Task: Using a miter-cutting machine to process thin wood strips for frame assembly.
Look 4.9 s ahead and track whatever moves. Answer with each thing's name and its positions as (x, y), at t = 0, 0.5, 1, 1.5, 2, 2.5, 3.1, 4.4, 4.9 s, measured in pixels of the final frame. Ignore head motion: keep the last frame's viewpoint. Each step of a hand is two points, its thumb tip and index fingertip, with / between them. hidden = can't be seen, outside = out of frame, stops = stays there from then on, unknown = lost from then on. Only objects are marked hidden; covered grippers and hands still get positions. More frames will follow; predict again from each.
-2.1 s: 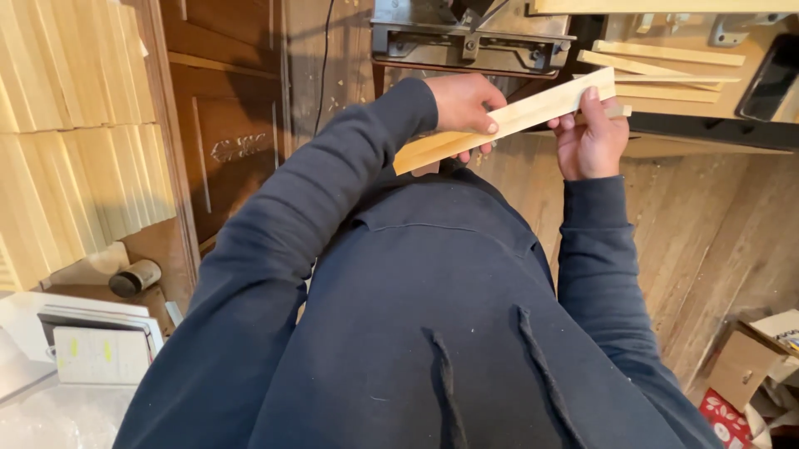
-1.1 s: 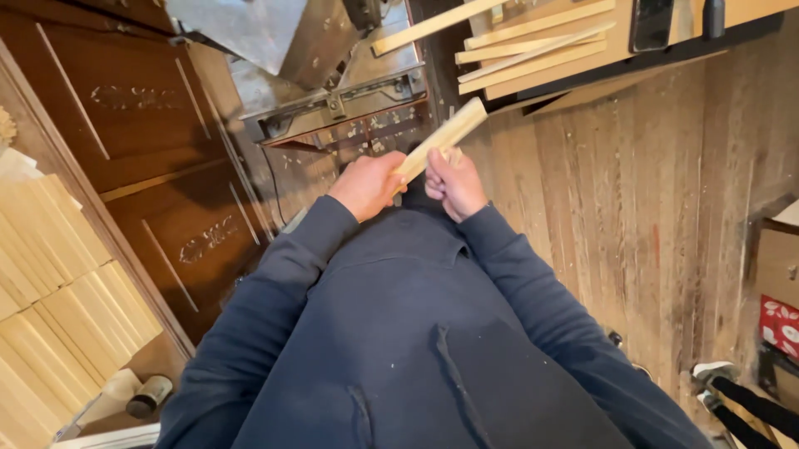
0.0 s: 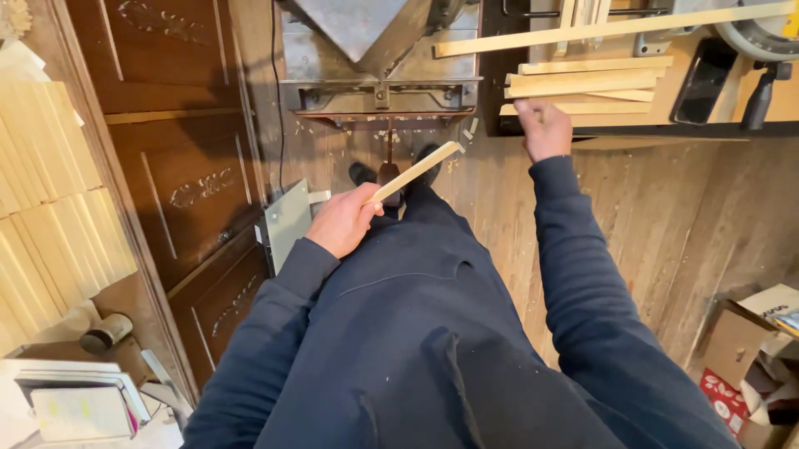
short mitered wood strip: (390, 188) (384, 199) (383, 204) (433, 131) (416, 123) (419, 112) (428, 108) stops
long thin wood strip: (612, 29) (587, 28) (481, 30) (342, 31) (359, 32) (356, 19) (329, 41) (346, 38) (345, 44)
small wood block: (509, 110) (525, 74) (509, 74) (493, 79) (481, 84) (475, 80) (467, 76) stops
left hand: (373, 203)/(379, 197) (372, 217)/(374, 203) (377, 205)/(380, 193) (419, 126)/(422, 93) (406, 111)/(407, 102) (408, 105)/(408, 96) stops
right hand: (519, 104)/(524, 111) (545, 79)/(529, 36) (520, 61)/(490, 43) (467, 91)/(465, 92) (467, 98)/(483, 100) (459, 95)/(464, 101) (452, 83)/(466, 94) (453, 81)/(474, 95) (454, 82)/(473, 95)

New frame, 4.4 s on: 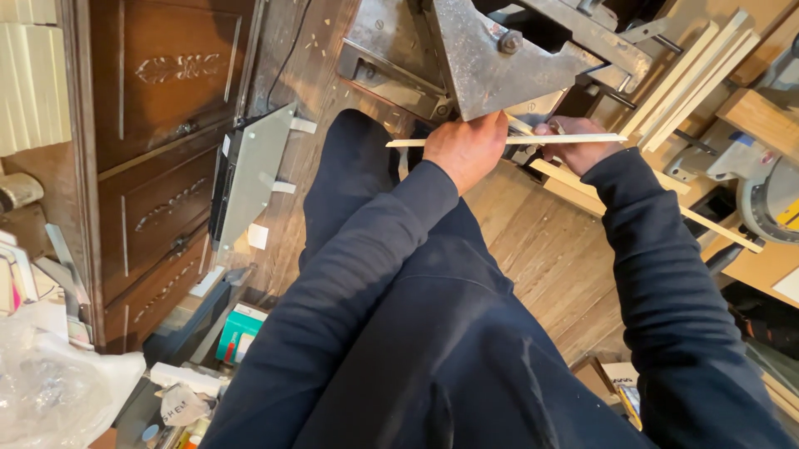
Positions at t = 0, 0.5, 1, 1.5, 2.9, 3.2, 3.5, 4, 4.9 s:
short mitered wood strip: (507, 140) (506, 141) (506, 136) (499, 137) (352, 150) (299, 126) (241, 43) outside outside
long thin wood strip: (618, 177) (621, 178) (621, 175) (622, 176) (494, 245) (463, 219) (420, 157) (461, 83) (464, 82)
small wood block: (557, 127) (556, 126) (555, 121) hidden (469, 194) (450, 178) (435, 165) (532, 121) (473, 139)
left hand: (495, 133)/(493, 127) (494, 131)/(494, 122) (495, 132)/(494, 125) (491, 131)/(487, 121) (346, 131)/(376, 122) (286, 114)/(309, 94) (237, 41)/(240, 44) outside outside
right hand: (538, 127)/(544, 147) (537, 128)/(543, 147) (533, 125)/(545, 146) (535, 130)/(538, 142) (451, 186)/(460, 232) (380, 160)/(383, 158) (434, 173)/(431, 161) (535, 121)/(538, 114) (582, 154)/(566, 141)

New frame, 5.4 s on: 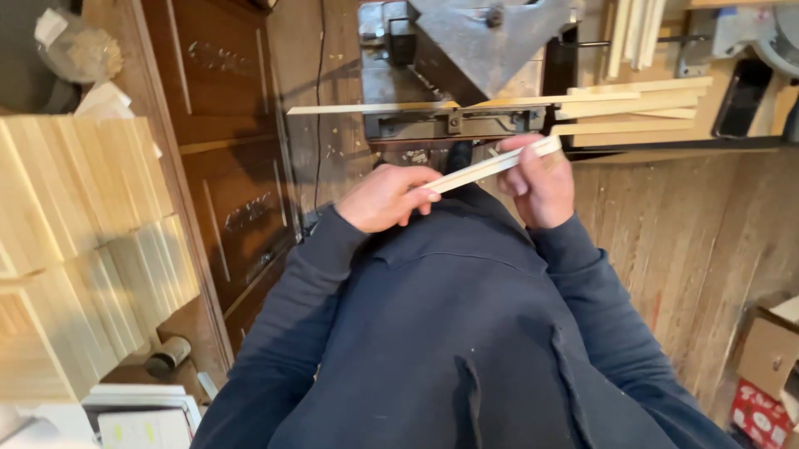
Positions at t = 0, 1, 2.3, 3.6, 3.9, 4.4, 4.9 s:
short mitered wood strip: (472, 173) outside (627, 17) (627, 17) (627, 17) hidden hidden
long thin wood strip: (468, 105) (468, 105) (468, 105) (484, 103) (488, 96) (488, 88) (485, 85)
small wood block: (496, 155) outside outside (476, 174) (429, 122) (412, 90) (394, 91)
left hand: (435, 192)/(445, 187) (543, 167)/(541, 166) (565, 162)/(554, 163) (347, 90)/(356, 77) (358, 94)/(361, 89) (286, 102)/(270, 74) (314, 98)/(308, 87)
right hand: (530, 150)/(509, 145) outside outside (467, 185)/(467, 176) (431, 134)/(426, 114) (416, 100)/(406, 82) (398, 100)/(384, 83)

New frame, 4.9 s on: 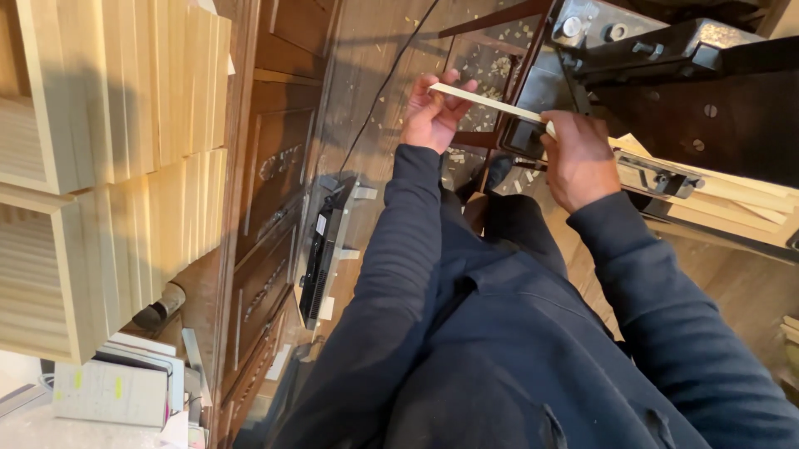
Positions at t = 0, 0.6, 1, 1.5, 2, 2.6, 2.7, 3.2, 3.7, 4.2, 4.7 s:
long thin wood strip: (584, 132) (586, 132) (587, 133) (588, 131) (593, 131) (597, 133) (601, 136) (603, 139) (609, 139) stops
small wood block: (551, 130) (549, 131) (549, 130) (553, 130) (555, 127) (572, 127) (577, 129) (580, 130) (574, 129) (533, 167) (464, 221)
left hand: (437, 95)/(434, 82) (441, 97)/(438, 87) (440, 98)/(437, 88) (440, 93)/(438, 87) (408, 99)/(405, 72) (563, 177)/(573, 159) (563, 177)/(575, 158) (554, 122)/(562, 107) (563, 161)/(561, 141) (533, 180)/(521, 169) (469, 228)/(454, 221)
right hand: (549, 140)/(545, 117) (546, 142)/(542, 119) (547, 142)/(542, 118) (549, 141)/(545, 116) (552, 137)/(548, 116) (566, 131)/(563, 120) (571, 132)/(567, 120) (573, 131)/(569, 121) (588, 126)/(571, 118) (562, 134)/(574, 112) (546, 146)/(564, 114)

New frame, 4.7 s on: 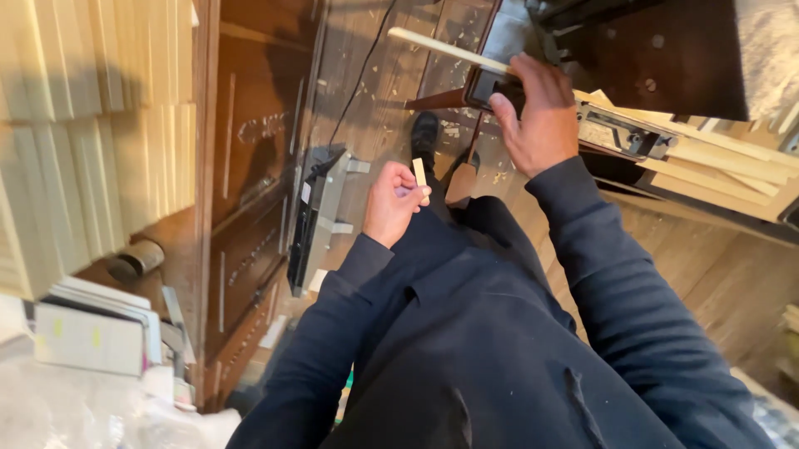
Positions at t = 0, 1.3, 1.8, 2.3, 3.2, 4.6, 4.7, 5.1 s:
long thin wood strip: (562, 87) hidden hidden hidden (648, 89) (588, 80) stops
small wood block: (421, 180) (391, 240) hidden hidden (510, 97) (482, 74) (482, 74) hidden
small wood offcut: hidden hidden (320, 67) (354, 99) (506, 238) (473, 134) (469, 129) (470, 105)
left hand: (426, 187)/(411, 179) (389, 251)/(387, 238) unknown
right hand: (498, 97)/(517, 63) (395, 131)/(398, 129) (330, 79)/(321, 73) (389, 132)/(390, 129) (489, 240)/(506, 242) (461, 119)/(493, 71) (458, 115)/(496, 63) (461, 96)/(506, 52)

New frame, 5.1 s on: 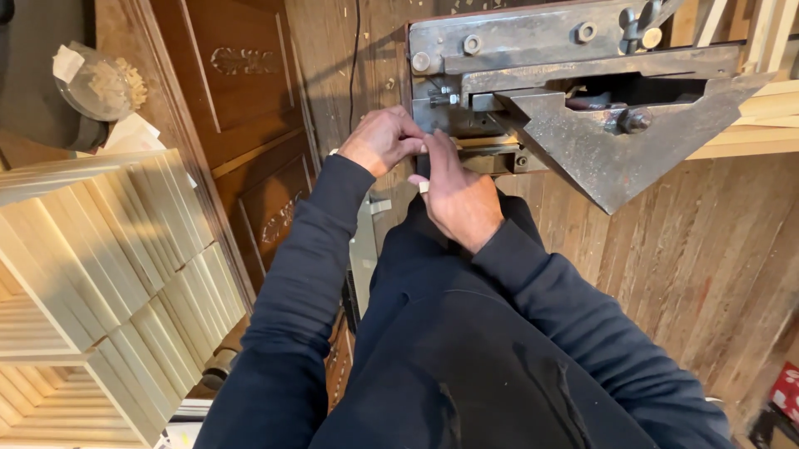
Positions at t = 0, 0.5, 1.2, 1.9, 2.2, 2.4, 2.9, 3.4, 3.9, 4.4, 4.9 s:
long thin wood strip: (503, 141) (492, 156) (473, 175) (468, 177) (470, 179) (470, 177) (466, 172) (470, 168) (479, 175) (501, 148) (502, 149)
small wood offcut: (423, 186) (426, 190) (427, 196) (420, 202) (422, 201) (421, 202) (419, 202) (423, 199) (432, 198) (426, 185) hidden
left hand: (423, 146)/(424, 137) (352, 172)/(355, 151) (336, 165)/(330, 157) (337, 160)/(327, 151) (338, 160)/(329, 152) (338, 159)/(330, 150) (337, 157)/(327, 148) (341, 156)/(332, 146) (281, 157)/(289, 153) (425, 147)/(422, 140) (425, 151)/(423, 145)
right hand: (414, 181)/(434, 137) (415, 185)/(424, 151) (412, 194)/(421, 166) (399, 204)/(410, 177) (401, 204)/(412, 177) (400, 205)/(410, 177) (400, 204)/(408, 176) (406, 201)/(413, 172) (419, 193)/(424, 163) (430, 189)/(432, 136) (596, 193)/(586, 200)

